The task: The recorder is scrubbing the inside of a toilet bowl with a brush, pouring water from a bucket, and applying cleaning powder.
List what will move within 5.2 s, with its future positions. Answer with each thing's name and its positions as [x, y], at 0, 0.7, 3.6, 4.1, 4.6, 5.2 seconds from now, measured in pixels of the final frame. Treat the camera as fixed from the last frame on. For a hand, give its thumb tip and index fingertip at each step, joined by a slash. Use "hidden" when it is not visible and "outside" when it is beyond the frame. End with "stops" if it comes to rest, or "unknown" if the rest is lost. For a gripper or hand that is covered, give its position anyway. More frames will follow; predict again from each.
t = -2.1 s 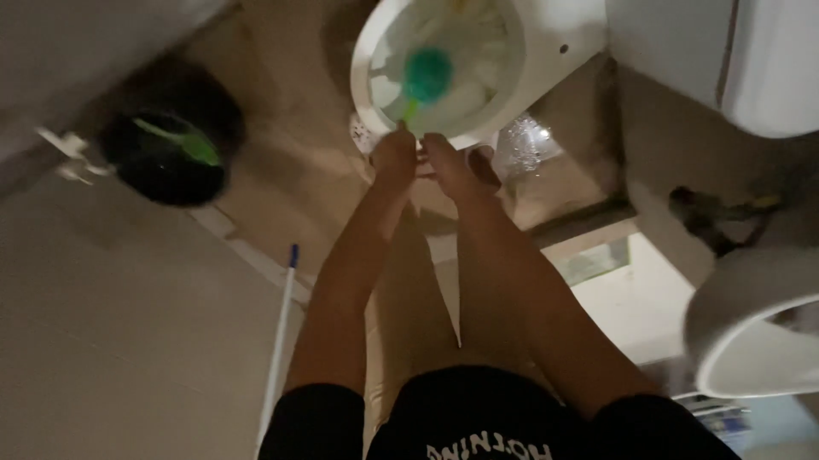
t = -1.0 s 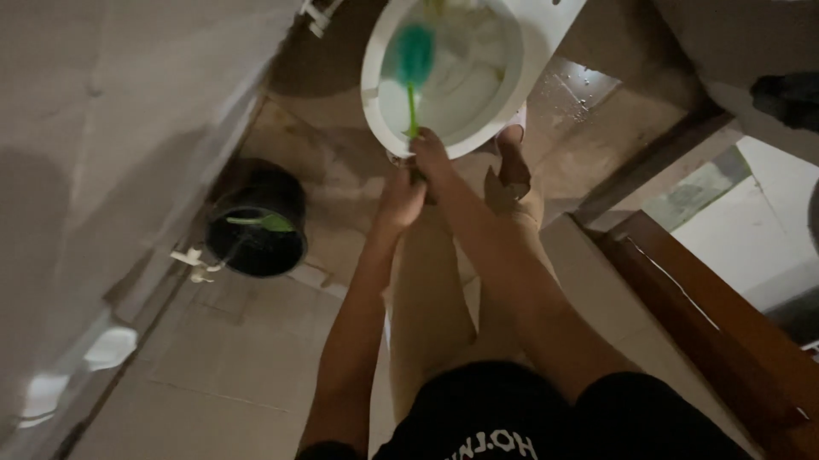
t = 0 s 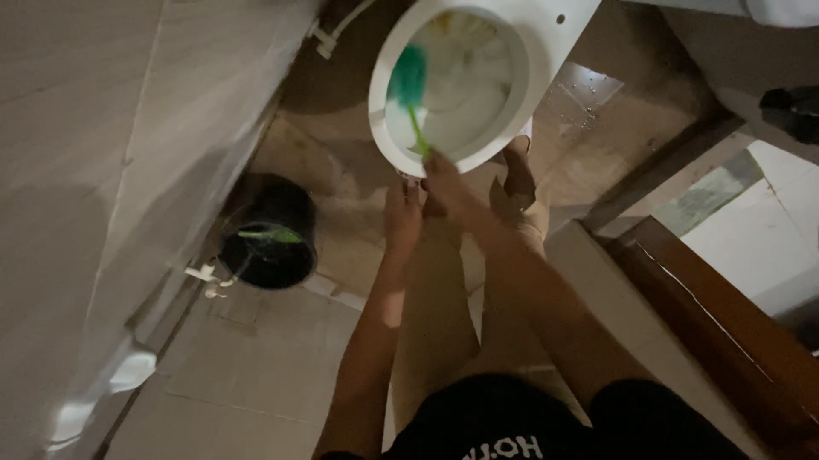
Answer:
green toilet brush with teal bristles: [413, 118] [410, 120] [401, 122] [416, 112] [404, 120] [387, 96]
left hand: [411, 180]/[418, 186] [407, 178]/[407, 172] [399, 166]/[395, 169] [395, 173]/[392, 172] [410, 168]/[420, 169] [408, 167]/[418, 174]
right hand: [428, 158]/[426, 149] [425, 163]/[421, 155] [441, 195]/[426, 177] [440, 151]/[450, 149] [425, 159]/[443, 150] [406, 114]/[413, 125]

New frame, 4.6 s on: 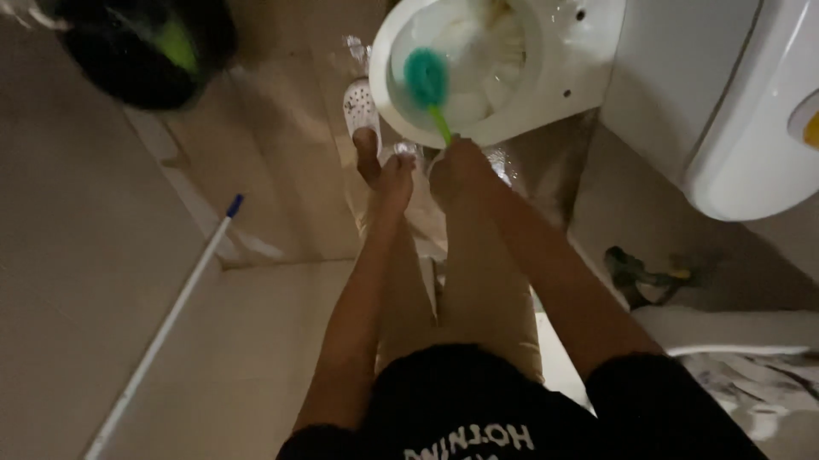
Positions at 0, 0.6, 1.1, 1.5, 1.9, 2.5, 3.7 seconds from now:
green toilet brush with teal bristles: [438, 118] [431, 87] [454, 85] [446, 82] [424, 80] [438, 119] [429, 100]
left hand: [410, 161]/[413, 167] [416, 160]/[418, 171] [413, 160]/[415, 166] [399, 162]/[404, 163] [391, 154]/[395, 155] [388, 144]/[390, 145] [410, 148]/[412, 151]
right hand: [438, 162]/[453, 163] [440, 114]/[436, 126] [477, 116]/[481, 115] [454, 134]/[446, 138] [439, 125]/[441, 124] [453, 159]/[467, 166] [452, 125]/[452, 143]

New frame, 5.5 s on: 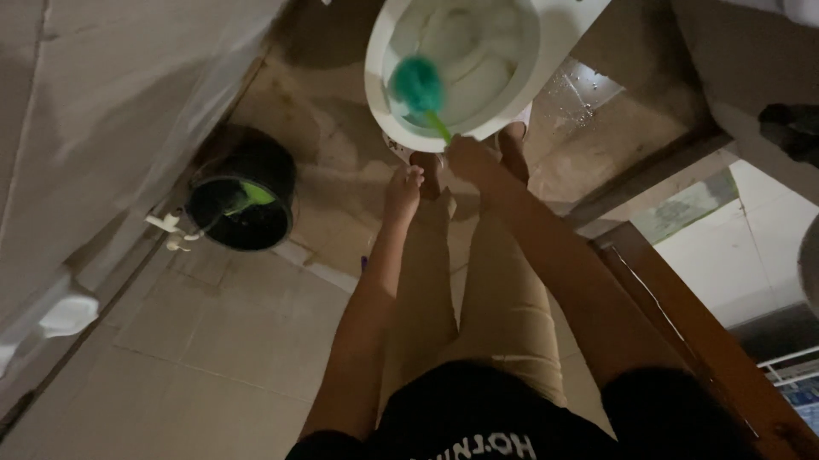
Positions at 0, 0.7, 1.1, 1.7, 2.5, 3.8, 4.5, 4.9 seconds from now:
green toilet brush with teal bristles: [435, 123] [418, 118] [422, 95] [441, 79] [444, 102] [466, 93] [405, 45] [414, 120]
left hand: [415, 171]/[421, 173] [416, 170]/[420, 170] [407, 165]/[412, 166] [410, 164]/[414, 161] [417, 155]/[420, 153] [418, 172]/[424, 174] [413, 173]/[420, 174] [409, 178]/[413, 179]
right hand: [450, 154]/[455, 139] [443, 145]/[450, 146] [437, 112]/[434, 129] [446, 102]/[444, 116] [469, 113]/[464, 99] [481, 93]/[487, 96] [434, 110]/[427, 71] [436, 152]/[428, 125]

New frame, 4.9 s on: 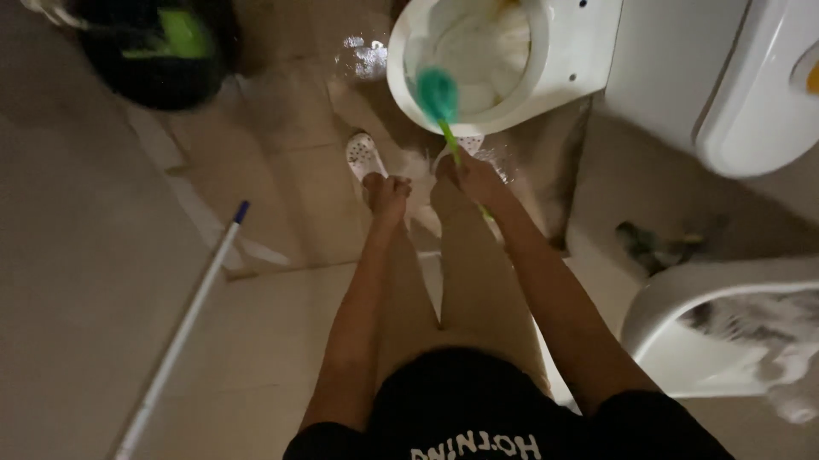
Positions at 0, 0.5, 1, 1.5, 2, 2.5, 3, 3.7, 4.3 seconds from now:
green toilet brush with teal bristles: [449, 134] [445, 85] [426, 95] [455, 114] [451, 94] [491, 124] [528, 126] [465, 110] [460, 118]
left hand: [408, 183]/[408, 185] [381, 184]/[377, 178] [408, 147]/[410, 149] [403, 161]/[406, 161] [384, 153]/[402, 158] [423, 154]/[419, 152] [440, 147]/[433, 159] [450, 135]/[445, 127] [440, 142]/[440, 131]
right hand: [458, 171]/[458, 144] [437, 140]/[448, 114] [433, 149]/[433, 138] [445, 146]/[448, 137] [442, 134]/[445, 124] [471, 147]/[470, 141] [503, 155]/[506, 165] [489, 189]/[499, 177] [488, 186]/[489, 178]

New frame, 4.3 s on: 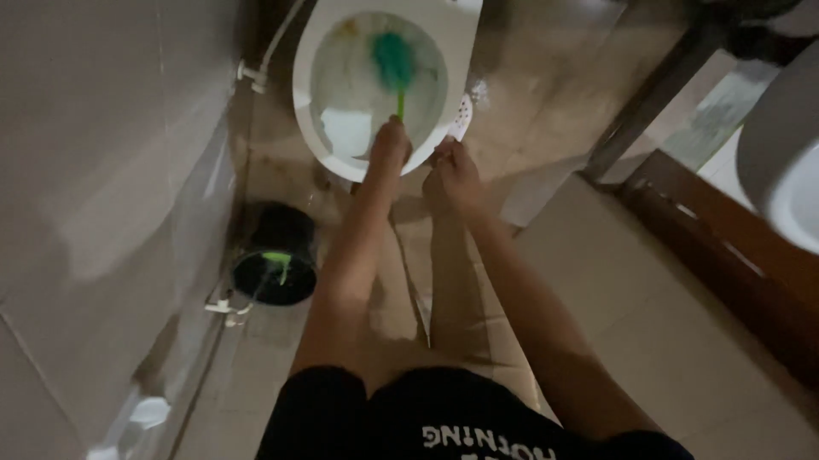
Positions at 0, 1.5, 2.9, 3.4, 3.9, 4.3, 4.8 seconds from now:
green toilet brush with teal bristles: [401, 102] [430, 105] [368, 133] [387, 98] [393, 121] [377, 127] [360, 122]
white and yellow cleaning powder bottle: hidden hidden hidden hidden hidden outside [473, 67]
left hand: [400, 137]/[395, 127] [419, 147]/[421, 131] [361, 171]/[359, 171] [388, 141]/[382, 136] [405, 156]/[411, 160] [387, 168]/[396, 164] [377, 155]/[382, 160]
right hand: [440, 153]/[437, 143] [433, 166]/[426, 163] [419, 167]/[410, 162] [438, 152]/[429, 154] [461, 94]/[462, 83] outside [455, 84]/[482, 51]

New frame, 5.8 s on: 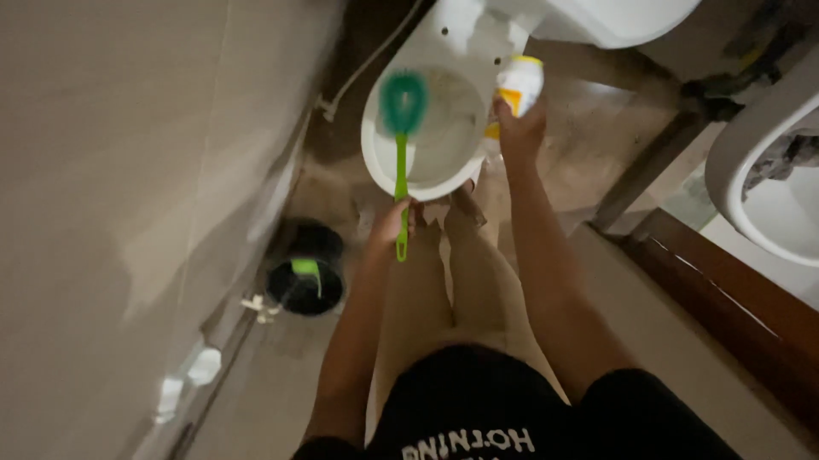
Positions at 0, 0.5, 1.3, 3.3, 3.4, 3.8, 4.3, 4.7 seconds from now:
green toilet brush with teal bristles: [402, 156] [414, 158] [418, 171] [427, 186] [432, 180] [408, 109] [412, 125] [427, 141]
white and yellow cleaning powder bottle: [514, 97] [506, 143] [597, 81] [694, 5] [694, 5] hidden hidden hidden
left hand: [407, 200]/[413, 206] [417, 196]/[423, 206] [420, 210]/[428, 215] [422, 219]/[426, 220] [442, 224]/[413, 206] [401, 243]/[397, 253] [400, 220]/[399, 229] [390, 209]/[399, 215]
right hand: [493, 105]/[522, 102] [488, 143]/[519, 132] [565, 98]/[609, 81] [445, 242]/[437, 223] [439, 230]/[446, 209] [413, 137]/[413, 140] [419, 166]/[421, 155] [445, 188]/[443, 166]

